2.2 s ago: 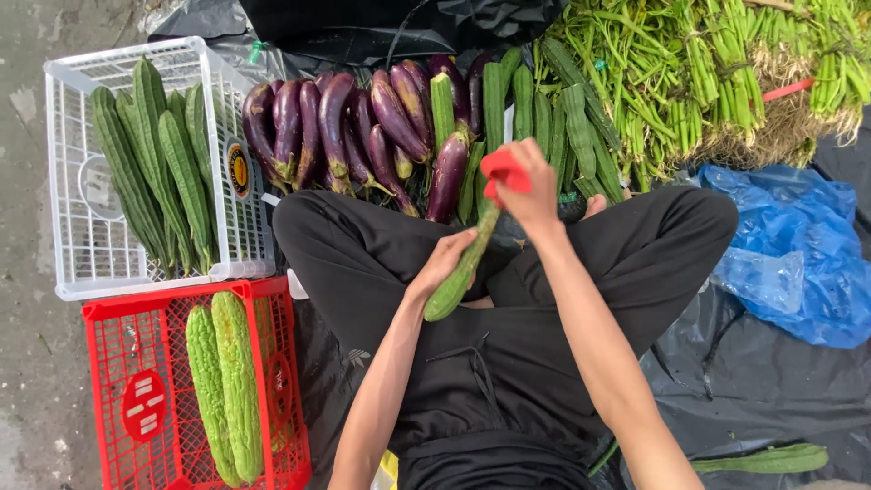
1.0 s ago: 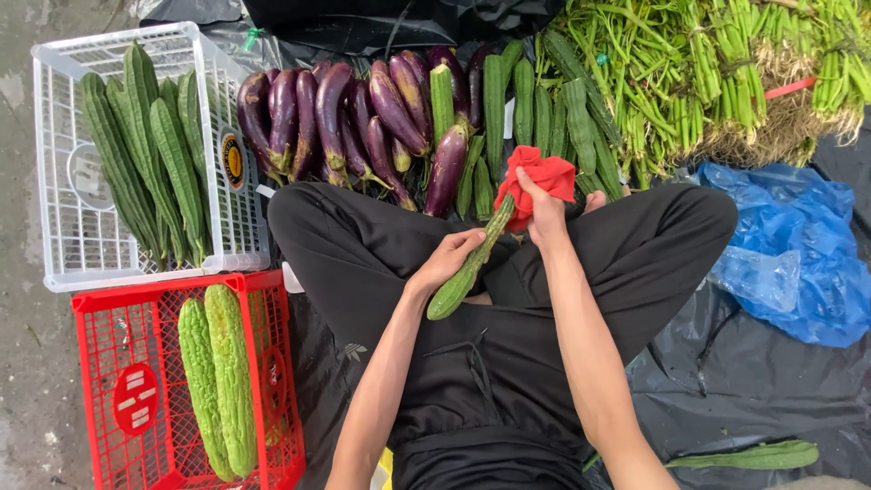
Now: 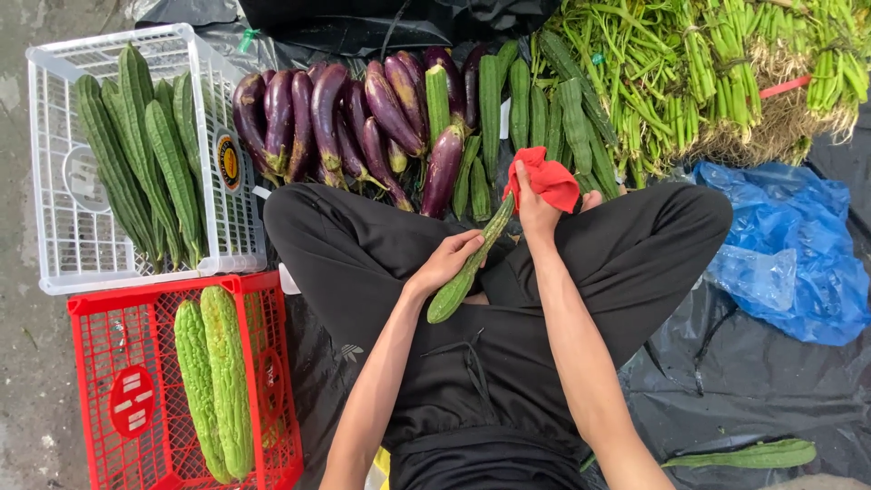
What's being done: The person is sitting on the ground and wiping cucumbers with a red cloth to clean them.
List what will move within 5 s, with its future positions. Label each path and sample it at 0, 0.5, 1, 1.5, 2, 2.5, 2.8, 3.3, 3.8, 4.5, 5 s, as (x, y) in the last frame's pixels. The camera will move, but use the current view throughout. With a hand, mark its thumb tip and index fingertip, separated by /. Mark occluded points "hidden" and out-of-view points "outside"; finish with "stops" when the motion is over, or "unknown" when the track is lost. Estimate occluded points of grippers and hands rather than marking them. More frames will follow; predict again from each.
red cloth: (544, 178) (550, 178) (509, 178) (524, 178) (527, 178) (529, 177) (530, 176) (512, 187) (515, 182) (545, 175) (495, 206)
light green ridged cucumber: (471, 263) (472, 260) (463, 257) (466, 256) (474, 258) (474, 258) (477, 258) (469, 257) (476, 226) (499, 215) (484, 206)
left hand: (481, 242)/(495, 236) (479, 241)/(493, 235) (474, 234)/(491, 233) (473, 232)/(491, 237) (485, 238)/(493, 226) (482, 238)/(491, 224) (483, 240)/(490, 224) (476, 233)/(489, 218) (460, 222)/(476, 210) (495, 260)/(484, 224) (487, 249)/(476, 232)
right hand: (517, 160)/(522, 183) (535, 159)/(528, 171) (532, 154)/(506, 156) (525, 157)/(510, 174) (542, 153)/(524, 165) (545, 152)/(524, 158) (552, 154)/(525, 156) (503, 162)/(489, 176) (518, 164)/(502, 158) (518, 161)/(534, 156) (451, 207)/(462, 192)

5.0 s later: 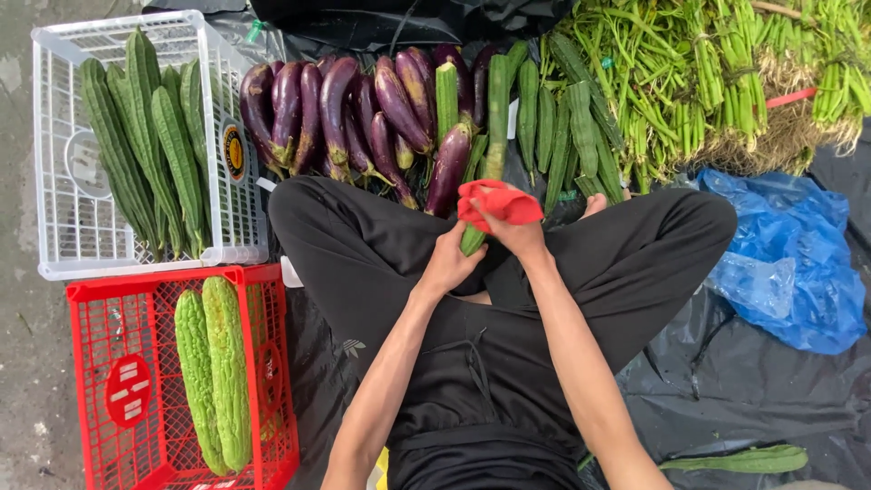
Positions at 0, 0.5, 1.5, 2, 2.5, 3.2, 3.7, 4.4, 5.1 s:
red cloth: (501, 204) (549, 178) (487, 235) (510, 213) (537, 183) (501, 179) stops
light green ridged cucumber: (486, 204) (509, 218) (461, 221) (478, 240) (484, 244) (403, 212) (463, 244) (457, 252) (460, 253)
left hand: (488, 247)/(478, 231) (485, 268)/(488, 225) (480, 262)/(472, 205) (481, 280)/(480, 211) (482, 279)/(490, 214) (407, 218)/(404, 187) (396, 219)/(462, 206) (476, 240)/(469, 210) (479, 248)/(473, 216)
right hand: (454, 205)/(465, 189) (528, 162)/(542, 170) (453, 245)/(461, 236) (494, 195)/(493, 194) (514, 150)/(532, 156) (451, 252)/(442, 231) (508, 187)/(504, 157) (462, 236)/(450, 211) (442, 223)/(462, 243)

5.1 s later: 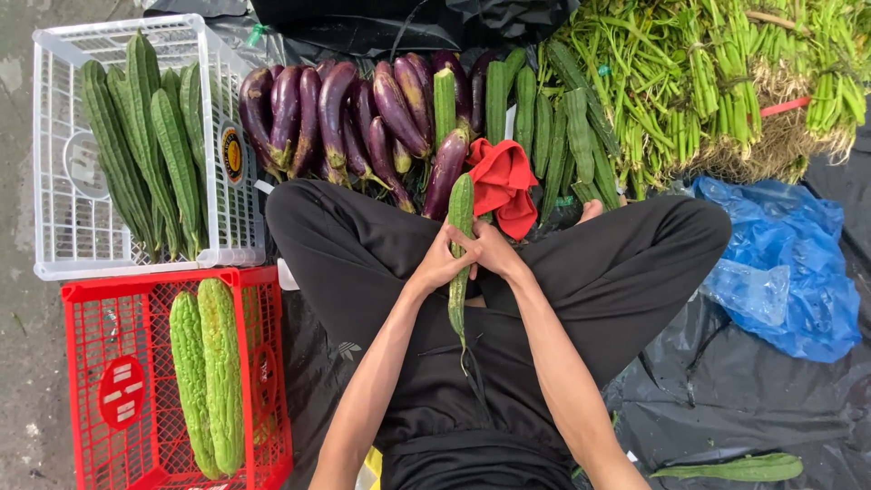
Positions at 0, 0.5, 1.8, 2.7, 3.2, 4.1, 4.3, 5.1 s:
light green ridged cucumber: (460, 256) (459, 259) (461, 257) (376, 212) (142, 157) (124, 174) stops
left hand: (479, 251)/(474, 219) (493, 266)/(462, 205) (489, 257)/(467, 210) (396, 194)/(370, 162) (161, 167)/(129, 160) (164, 155)/(149, 136) (262, 131)/(253, 106) (454, 203)/(435, 147)
right hand: (443, 226)/(463, 246) (440, 233)/(463, 254) (449, 223)/(461, 248) (480, 212)/(469, 224) (475, 220)/(463, 229) (466, 228)/(458, 232) (465, 227)/(456, 228) (463, 208)/(464, 197)

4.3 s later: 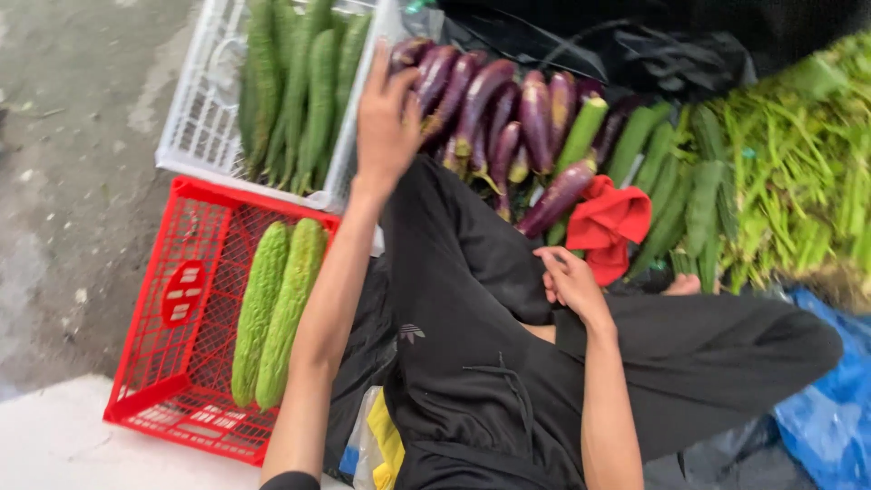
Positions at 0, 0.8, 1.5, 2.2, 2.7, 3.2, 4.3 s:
red cloth: (608, 225) (608, 225) (540, 302) (563, 292) (563, 292) (563, 292) (611, 238)
dark green ridged cucumber: (666, 222) (666, 222) (666, 222) (666, 222) (660, 213) (588, 264) (602, 243)
left hand: (413, 101)/(418, 76) (544, 231)/(557, 173) (543, 229)/(559, 177) (544, 230)/(562, 178) (547, 231)/(565, 180) (566, 242)/(585, 216) (578, 277)/(564, 279)
right hand: (548, 257)/(537, 255) (555, 240)/(558, 229) (565, 301)/(556, 305) (633, 248)/(654, 259) (624, 240)/(618, 237) (638, 243)/(632, 235) (601, 261)/(617, 221)

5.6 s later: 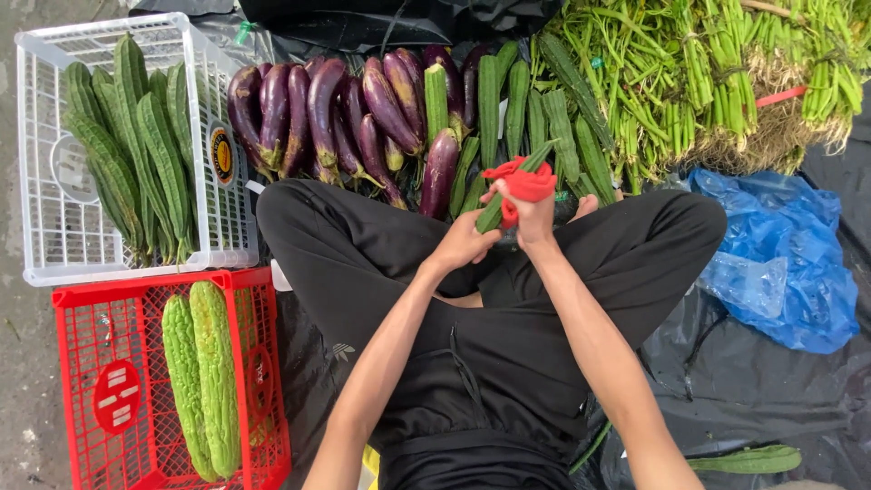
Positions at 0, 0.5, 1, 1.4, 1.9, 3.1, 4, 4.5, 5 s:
red cloth: (521, 185) (547, 171) (489, 211) (521, 207) (547, 181) (514, 199) (533, 196) (527, 183) (571, 169)
dark green ridged cucumber: (513, 186) (517, 188) (479, 200) (515, 195) (513, 200) (496, 200) (508, 212) (497, 218) (505, 201)
left hand: (497, 235)/(493, 237) (497, 224)/(484, 222) (473, 244)/(455, 243) (492, 252)/(472, 249) (504, 239)/(488, 248) (496, 243)/(481, 256) (507, 249)/(487, 249) (504, 246)/(490, 255) (491, 246)/(494, 224)
right hand: (495, 182)/(510, 164) (535, 155)/(544, 145) (466, 229)/(463, 199) (484, 203)/(488, 183) (524, 170)/(530, 166) (472, 192)/(484, 191) (536, 167)/(533, 176) (504, 160)/(517, 150) (574, 150)/(566, 142)

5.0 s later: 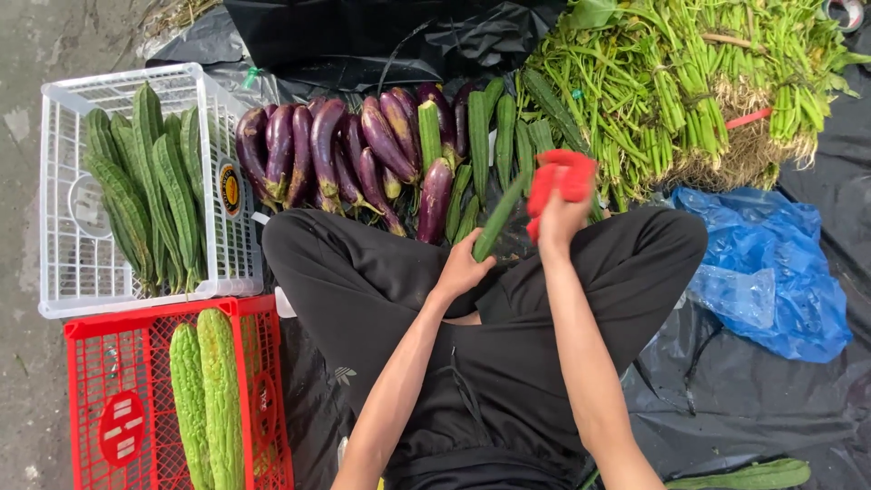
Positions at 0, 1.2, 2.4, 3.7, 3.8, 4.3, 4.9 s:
red cloth: (561, 184) (480, 213) (495, 196) (507, 207) (510, 204) (532, 209) (535, 206)
dark green ridged cucumber: (501, 216) (476, 208) (481, 212) (482, 208) (484, 206) (449, 192) (482, 206)
left hand: (489, 261)/(491, 239) (479, 245)/(480, 231) (483, 247)/(478, 214) (483, 249)/(480, 239) (486, 246)/(481, 241) (469, 227)/(471, 218) (483, 233)/(483, 247)
right hand: (563, 167)/(556, 160) (463, 224)/(475, 199) (468, 204)/(488, 188) (479, 212)/(485, 177) (482, 197)/(485, 175) (564, 170)/(549, 188) (574, 169)/(555, 185)

